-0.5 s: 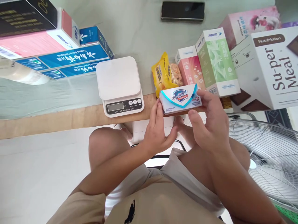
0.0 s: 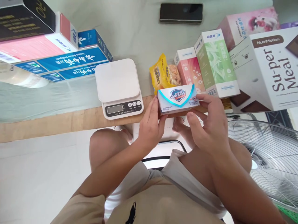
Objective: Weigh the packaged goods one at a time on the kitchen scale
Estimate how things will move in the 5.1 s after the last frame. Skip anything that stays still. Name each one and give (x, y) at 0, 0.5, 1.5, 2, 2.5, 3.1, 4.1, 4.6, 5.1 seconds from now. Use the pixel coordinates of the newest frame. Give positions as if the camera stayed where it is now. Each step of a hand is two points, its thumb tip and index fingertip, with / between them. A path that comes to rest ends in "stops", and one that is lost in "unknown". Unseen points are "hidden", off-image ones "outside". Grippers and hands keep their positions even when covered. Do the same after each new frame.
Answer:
silver and black R&O toothpaste box: (26, 17) (26, 17) (26, 17) (23, 31) (119, 79) (124, 80) (252, 52) (226, 59) (232, 59)
left hand: (165, 116)/(159, 96) (169, 118)/(156, 96) outside outside (15, 84)/(36, 86) (85, 97)/(85, 88) (176, 71)/(179, 71) (221, 46)/(216, 38) (234, 25)/(218, 32)
right hand: (186, 115)/(192, 97) (189, 115)/(197, 98) (83, 81)/(57, 57) (45, 32)/(23, 13) (129, 75)/(125, 67) (133, 77)/(127, 63) (250, 69)/(256, 65) (231, 80)/(225, 77) (239, 93)/(230, 78)

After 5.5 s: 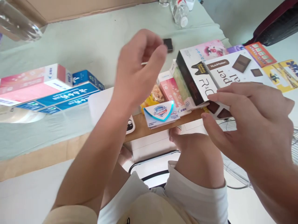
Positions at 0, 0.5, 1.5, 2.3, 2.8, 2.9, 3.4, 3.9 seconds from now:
pink floral toothpaste box: (34, 84) (34, 84) (109, 106) (112, 104) (116, 120) (128, 116) (180, 88) (182, 90)
left hand: (161, 49)/(163, 57) outside/(8, 114) (72, 117)/(72, 129) (92, 129)/(86, 108) (84, 122)/(74, 94) (100, 115)/(93, 88) (171, 62)/(175, 60) (165, 64)/(165, 55)
right hand: (205, 114)/(200, 99) (77, 110)/(74, 102) (118, 101)/(108, 93) (123, 101)/(115, 85) (138, 136)/(128, 127) (149, 136)/(148, 134) (180, 119)/(186, 111) (183, 120)/(184, 109)

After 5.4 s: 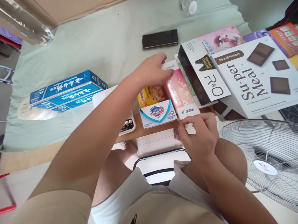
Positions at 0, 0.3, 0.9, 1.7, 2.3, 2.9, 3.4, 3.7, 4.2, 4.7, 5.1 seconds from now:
blue Yunnan Baiyao toothpaste box: (65, 89) (65, 89) (65, 89) (68, 92) (93, 109) (79, 110) (101, 102) (104, 101) (100, 103) (84, 96) (108, 79)
left hand: (170, 75)/(168, 67) (168, 70)/(172, 59) (53, 106)/(76, 106) (41, 117)/(61, 114) (67, 109)/(78, 119) (57, 115)/(67, 114) (83, 117)/(83, 112) (84, 112)/(90, 113) (78, 112)/(87, 116) (36, 113)/(68, 113) (92, 122)/(71, 93)
right hand: (185, 119)/(183, 123) (185, 120)/(184, 126) (123, 142)/(122, 137) (87, 94)/(75, 82) (120, 105)/(103, 97) unknown

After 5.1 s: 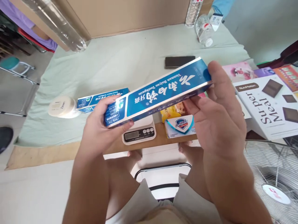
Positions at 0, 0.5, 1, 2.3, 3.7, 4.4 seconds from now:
blue Yunnan Baiyao toothpaste box: (157, 93) (177, 60) (186, 74) (185, 79) stops
blue Yunnan Baiyao toothpaste box: (100, 100) (100, 100) (100, 100) (100, 100) (131, 115) (128, 114)
left hand: (137, 126)/(123, 99) (166, 73)/(157, 61) (172, 83)/(169, 76) (80, 109)/(100, 108) (112, 120)/(115, 115) (110, 117)/(114, 118)
right hand: (198, 98)/(203, 62) (214, 99)/(213, 80) unknown

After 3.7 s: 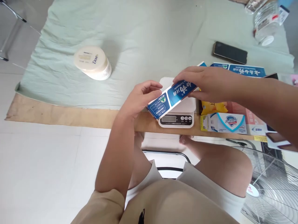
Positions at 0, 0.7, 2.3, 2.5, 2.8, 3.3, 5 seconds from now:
blue Yunnan Baiyao toothpaste box: (176, 93) (180, 91) (248, 60) (275, 43) (260, 54) (246, 64) (243, 64)
cream Dove jar: (93, 62) (93, 62) (93, 62) (93, 62) (93, 62) (93, 62) (109, 65)
left hand: (162, 93)/(163, 89) (162, 89)/(163, 92) (214, 55)/(204, 69) (255, 23)/(250, 37) (239, 41)/(231, 52) (222, 50)/(222, 59) (107, 82)/(91, 63)
right hand: (184, 94)/(171, 85) (178, 120)/(181, 114) (296, 72)/outside (279, 64)/(289, 34) (281, 55)/(274, 50) unknown

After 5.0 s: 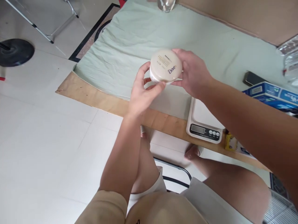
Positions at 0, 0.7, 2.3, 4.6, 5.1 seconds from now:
white and blue Safeguard soap box: (244, 149) (244, 149) (244, 149) (244, 149) (255, 140)
cream Dove jar: (166, 67) (226, 106) (240, 100) (129, 63) (129, 63)
left hand: (166, 80)/(155, 62) (232, 124)/(226, 93) (233, 116)/(233, 85) (236, 118)/(232, 102) (255, 151)/(263, 135)
right hand: (172, 50)/(165, 53) (273, 106)/(250, 96) outside outside/(275, 134) outside

